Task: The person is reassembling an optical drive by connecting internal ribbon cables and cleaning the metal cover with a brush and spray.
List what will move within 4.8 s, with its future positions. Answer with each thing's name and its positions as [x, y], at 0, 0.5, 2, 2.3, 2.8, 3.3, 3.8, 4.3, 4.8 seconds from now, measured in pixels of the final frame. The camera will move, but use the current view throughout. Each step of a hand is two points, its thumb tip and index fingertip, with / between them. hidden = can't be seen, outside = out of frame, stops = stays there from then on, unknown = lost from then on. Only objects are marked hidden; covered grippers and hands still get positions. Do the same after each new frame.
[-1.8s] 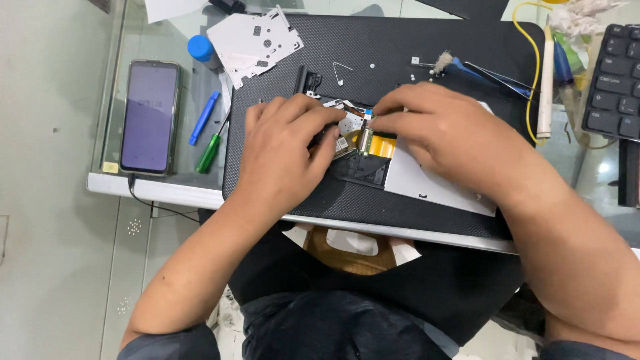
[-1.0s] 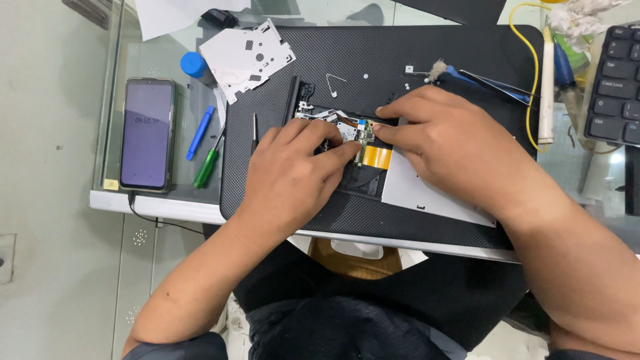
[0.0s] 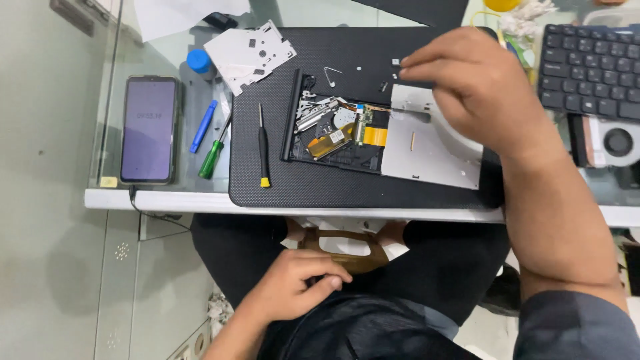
black precision screwdriver with yellow cap: [263, 148] [263, 148] [263, 148] [263, 148] [263, 148] [263, 148] [263, 148] [263, 148] [246, 155]
left hand: [341, 278]/[348, 281] [267, 263]/[282, 259] [274, 154]/[276, 138] [285, 166]/[291, 157] [295, 170]/[298, 164] [292, 164]/[296, 158] [292, 158]/[297, 155] [250, 164]/[229, 151] [233, 144]/[251, 134]
right hand: [443, 69]/[406, 76] [441, 169]/[446, 110] [437, 190]/[458, 129] [451, 182]/[462, 129] [368, 140]/[343, 116] [344, 125]/[321, 109] [366, 107]/[339, 103] [372, 105]/[356, 95] [374, 102]/[367, 103]

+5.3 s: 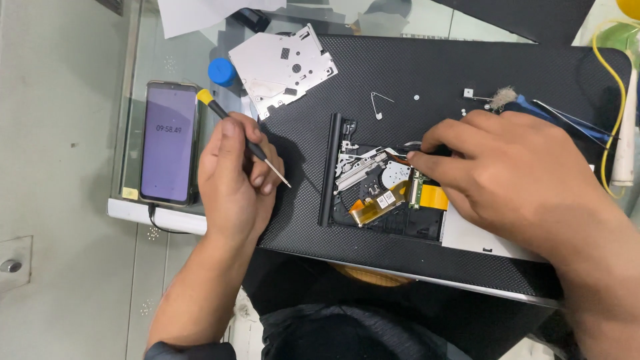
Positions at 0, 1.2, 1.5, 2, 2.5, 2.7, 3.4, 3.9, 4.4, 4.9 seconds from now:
black precision screwdriver with yellow cap: [243, 137] [303, 194] [293, 190] [297, 186] [285, 190] [288, 190] [292, 190] [283, 163] [323, 176] [322, 183]
left hand: [231, 121]/[255, 143] [325, 185]/[332, 199] [315, 181]/[326, 193] [317, 173]/[325, 172] [303, 174]/[313, 181] [306, 177]/[317, 181] [309, 179]/[321, 181] [303, 163]/[319, 151] [341, 165]/[349, 162] [340, 176]/[339, 167]
right hand: [443, 162]/[416, 160] [424, 208]/[392, 205] [435, 215]/[392, 205] [439, 212]/[389, 204] [432, 194]/[387, 174] [431, 201]/[379, 170] [405, 208]/[361, 181] [416, 191]/[369, 172] [433, 207]/[365, 184] [429, 186]/[379, 160]

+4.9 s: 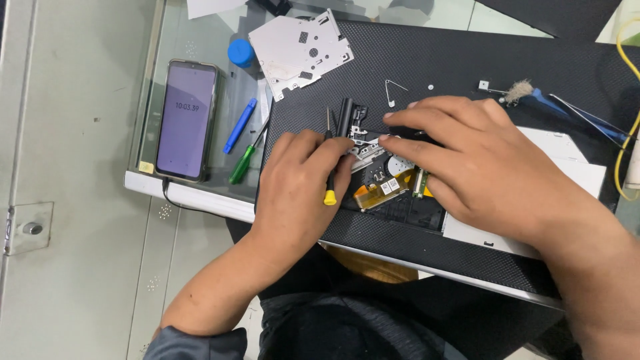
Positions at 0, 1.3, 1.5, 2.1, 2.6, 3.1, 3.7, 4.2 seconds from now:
black precision screwdriver with yellow cap: [329, 160] [324, 168] [323, 167] [335, 150] [326, 137] [348, 152] [361, 173] [353, 173]
metal laser and spindle mechanism: [374, 155] [374, 158] [375, 157] [376, 156] [373, 157] [380, 155] [385, 153] [387, 154]
left hand: [347, 156]/[347, 145] [324, 169]/[346, 160] [329, 171]/[348, 162] [352, 156]/[354, 144] [365, 140]/[363, 143] [375, 166]/[390, 138] [368, 162]/[382, 172] [378, 170]/[378, 169]
right hand: [435, 171]/[386, 142] [417, 186]/[371, 154] [417, 189]/[372, 149] [426, 167]/[389, 123] [415, 171]/[385, 163] [412, 182]/[404, 179] [401, 178]/[402, 164] [402, 175]/[407, 167]

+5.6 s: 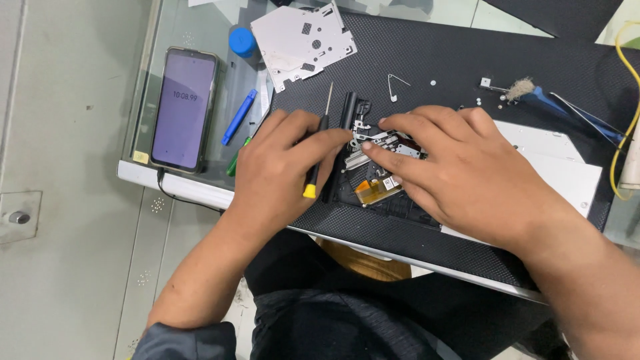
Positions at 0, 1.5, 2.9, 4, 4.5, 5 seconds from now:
black precision screwdriver with yellow cap: [320, 143] [324, 157] [310, 167] stops
metal laser and spindle mechanism: [376, 150] [370, 154] [362, 156] stops
left hand: [331, 137]/[346, 134] [323, 158]/[343, 145] [311, 176]/[328, 158] [308, 176]/[325, 158] [310, 174]/[326, 156] [308, 173]/[321, 164]
right hand: [399, 177]/[371, 150] [396, 174]/[364, 154] [388, 141]/[357, 149] [354, 143]/[353, 139] [353, 146]/[350, 142] [349, 147]/[360, 149]

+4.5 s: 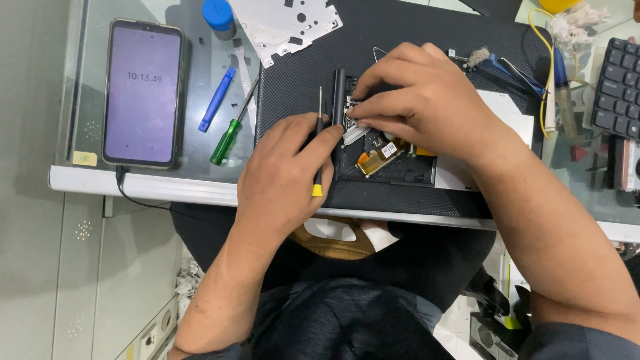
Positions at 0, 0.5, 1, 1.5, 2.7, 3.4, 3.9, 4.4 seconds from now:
right hand: [356, 119]/[353, 115] [352, 120]/[363, 121] [356, 124]/[349, 113] [390, 130]/[351, 125] [349, 120]/[358, 118] stops

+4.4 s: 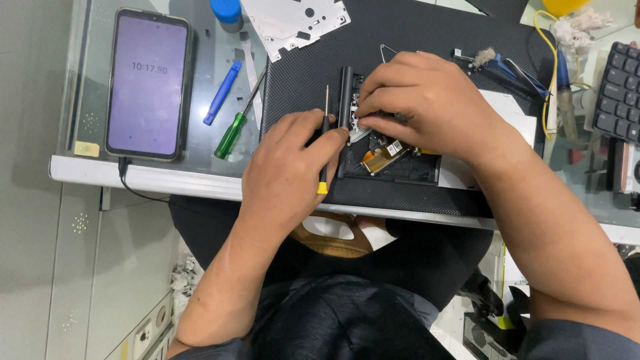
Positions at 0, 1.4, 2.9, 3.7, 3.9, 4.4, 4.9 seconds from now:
black precision screwdriver with yellow cap: [325, 141] [325, 142] [327, 140] [323, 154] [323, 153] [327, 153] [313, 132]
left hand: [333, 143]/[341, 133] [336, 140]/[342, 134] [354, 144]/[347, 130] [340, 143]/[343, 139] [341, 142]/[345, 138] [349, 141]/[351, 137] [343, 129]/[347, 124]
right hand: [357, 120]/[363, 115] [362, 109]/[366, 119] [381, 120]/[361, 109] [393, 129]/[361, 116] [393, 126]/[361, 113] [390, 125]/[360, 114] [382, 132]/[360, 118]

